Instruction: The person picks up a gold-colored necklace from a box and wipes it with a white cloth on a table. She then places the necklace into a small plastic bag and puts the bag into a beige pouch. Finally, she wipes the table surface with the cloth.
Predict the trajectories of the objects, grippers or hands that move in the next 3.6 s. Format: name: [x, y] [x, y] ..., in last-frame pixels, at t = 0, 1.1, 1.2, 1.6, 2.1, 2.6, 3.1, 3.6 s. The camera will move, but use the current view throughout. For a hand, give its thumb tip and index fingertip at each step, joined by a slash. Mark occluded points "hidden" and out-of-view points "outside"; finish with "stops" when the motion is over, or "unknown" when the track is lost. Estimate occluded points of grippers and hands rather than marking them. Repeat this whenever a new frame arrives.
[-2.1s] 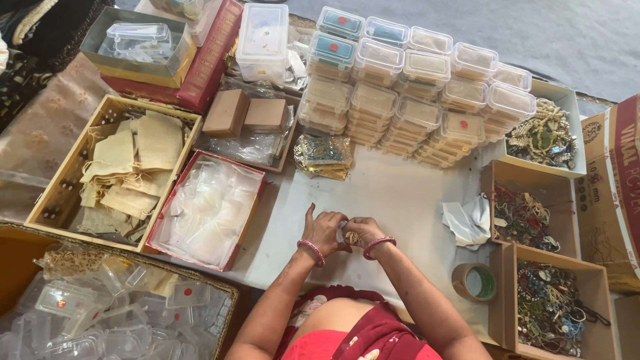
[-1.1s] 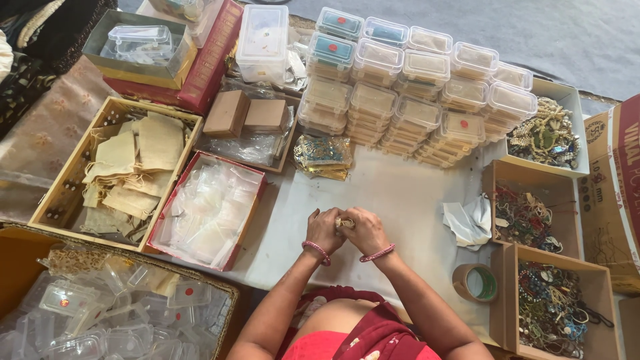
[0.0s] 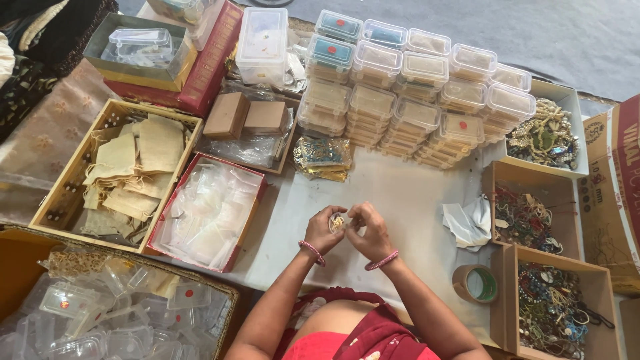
gold necklace: [338, 222] [338, 220] [339, 222] [331, 240] [340, 236] [363, 238] [366, 227] [349, 230]
small clear plastic bag: [338, 222] [338, 220] [339, 222] [330, 237] [340, 234] [363, 237] [366, 226] [350, 228]
left hand: [344, 228]/[343, 211] [340, 226]/[343, 209] [344, 228]/[344, 209] [330, 222]/[324, 212] [335, 234]/[331, 230] [345, 231]/[341, 214] [337, 229]/[334, 213] [321, 221]/[316, 206]
right hand: [347, 225]/[350, 217] [351, 231]/[349, 223] [361, 221]/[359, 214] [383, 212]/[381, 209] [355, 234]/[356, 222] [363, 232]/[368, 229] [371, 228]/[372, 226] [356, 232]/[358, 230]

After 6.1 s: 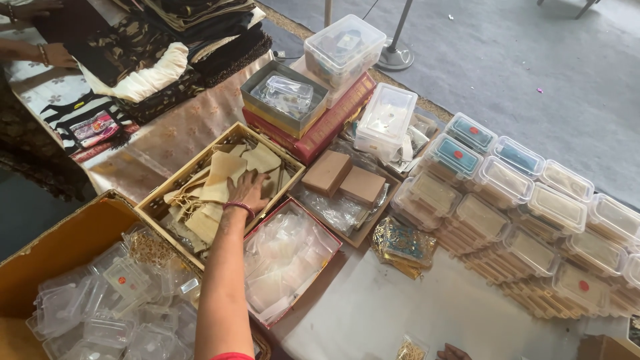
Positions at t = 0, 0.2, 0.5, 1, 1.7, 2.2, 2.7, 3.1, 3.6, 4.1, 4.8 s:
left hand: [265, 201]/[266, 175] [253, 187]/[263, 185] [249, 202]/[262, 176] [242, 175]/[233, 164] [256, 174]/[257, 175] [244, 185]/[243, 189] [252, 173]/[246, 166] [252, 171]/[248, 165] [239, 154]/[224, 145] [271, 183]/[274, 171] [301, 167]/[298, 164]

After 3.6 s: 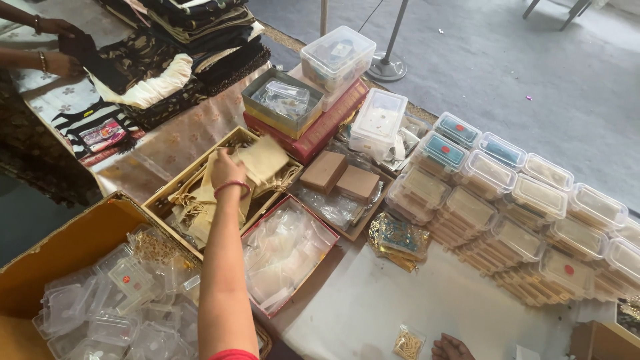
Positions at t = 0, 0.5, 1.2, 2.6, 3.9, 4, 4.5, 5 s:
beige drawstring pouch: hidden hidden [298, 166] [387, 293] [440, 342] [434, 337] [423, 320] [410, 319]
white cloth: [528, 354] [528, 354] [528, 354] [528, 354] [528, 354] [528, 354] [504, 334] [441, 302]
bunch of beige pouches: [246, 167] [243, 187] stops
left hand: [241, 161]/[227, 153] [272, 188]/[274, 177] [301, 171]/[298, 168] [395, 319]/[392, 318] [431, 325]/[438, 326] [433, 334]/[437, 332] [398, 319]/[400, 322] [399, 324]/[391, 326]
right hand: [443, 339]/[443, 336] [445, 337]/[446, 333] [441, 324]/[438, 323] [394, 328]/[399, 326] [466, 346]/[471, 339] [497, 342]/[508, 322] [514, 349]/[511, 336] [439, 340]/[431, 314]

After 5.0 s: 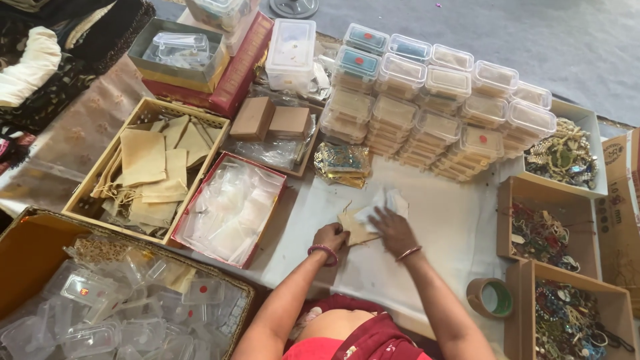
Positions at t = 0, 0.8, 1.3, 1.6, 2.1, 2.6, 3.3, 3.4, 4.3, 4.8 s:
beige drawstring pouch: [356, 226] [395, 202] [361, 229] [358, 221] [358, 232] [367, 232] [364, 232] [356, 238] [368, 229] [362, 207]
white cloth: [385, 208] [441, 231] [389, 213] [381, 224] [376, 210] [388, 210] [386, 207] [378, 213] [408, 233] [416, 212]
left hand: [347, 233]/[342, 238] [372, 211]/[376, 206] [353, 228]/[349, 226] [349, 232]/[351, 234] [351, 227]/[348, 231] [352, 218]/[349, 228] [352, 226]/[349, 230] [351, 226]/[351, 229] [355, 228]/[353, 231] [349, 213]/[360, 222]
right hand: [382, 233]/[371, 215] [435, 243]/[431, 232] [373, 224]/[373, 211] [377, 252]/[367, 242] [374, 224]/[364, 214] [387, 223]/[381, 214] [387, 225]/[380, 214] [370, 232]/[360, 219] [407, 249]/[397, 244] [419, 231]/[415, 217]

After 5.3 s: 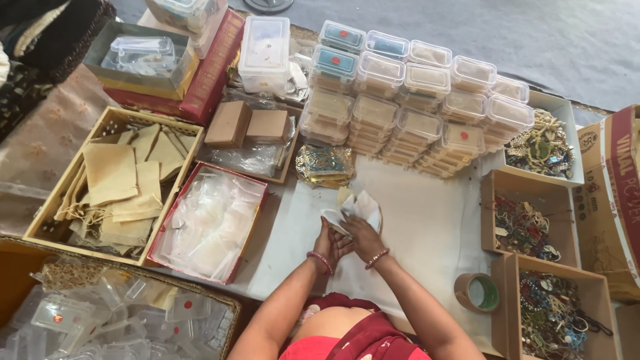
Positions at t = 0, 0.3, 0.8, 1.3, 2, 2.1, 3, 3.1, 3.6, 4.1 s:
beige drawstring pouch: [344, 199] [352, 210] [352, 211] [353, 205] [353, 204] [353, 207] [356, 248] [357, 247] [358, 232] [355, 248]
white cloth: [357, 212] [393, 221] [444, 219] stops
left hand: [323, 217]/[346, 223] [337, 222]/[349, 229] [336, 222]/[327, 215] [340, 223]/[340, 220] [344, 227]/[339, 223] [345, 244]/[340, 226] [345, 249]/[344, 242] [345, 246]/[346, 238] [350, 235]/[346, 237] [346, 236]/[345, 237]
right hand: [354, 235]/[341, 221] [397, 239]/[384, 236] [368, 241]/[370, 233] [351, 227]/[351, 222] [356, 230]/[351, 221] [358, 233]/[354, 224] [360, 245]/[363, 241] [360, 246]/[363, 243] [363, 233]/[364, 230] [353, 247]/[355, 225]

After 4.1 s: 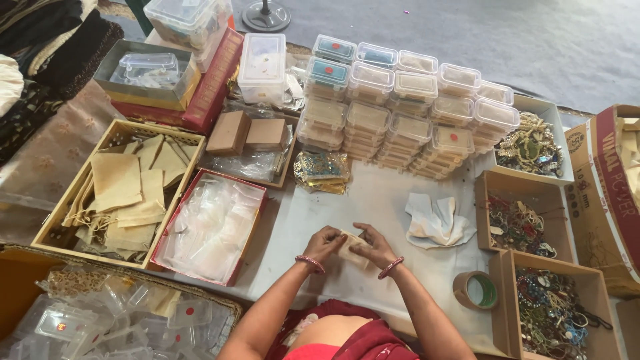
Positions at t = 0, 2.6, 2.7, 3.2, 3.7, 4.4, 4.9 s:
beige drawstring pouch: [354, 249] [369, 236] [370, 236] [394, 211] [381, 212] stops
white cloth: [438, 221] [438, 221] [438, 221] [438, 221] [440, 215] [332, 192] [332, 197]
clear hinged plastic box: hidden hidden [69, 220] [342, 205] [339, 207] [323, 219] [327, 223]
left hand: [345, 237]/[344, 238] [104, 195]/[60, 185] [220, 201]/[192, 195] [340, 235]/[338, 225] [335, 233]/[321, 203] [333, 238]/[320, 213] [334, 242]/[322, 215]
right hand: [352, 247]/[354, 226] [372, 231]/[370, 228] [373, 230]/[371, 227] [395, 209]/[402, 207] [429, 224]/[428, 216] [324, 210]/[326, 200] [329, 215]/[317, 202]

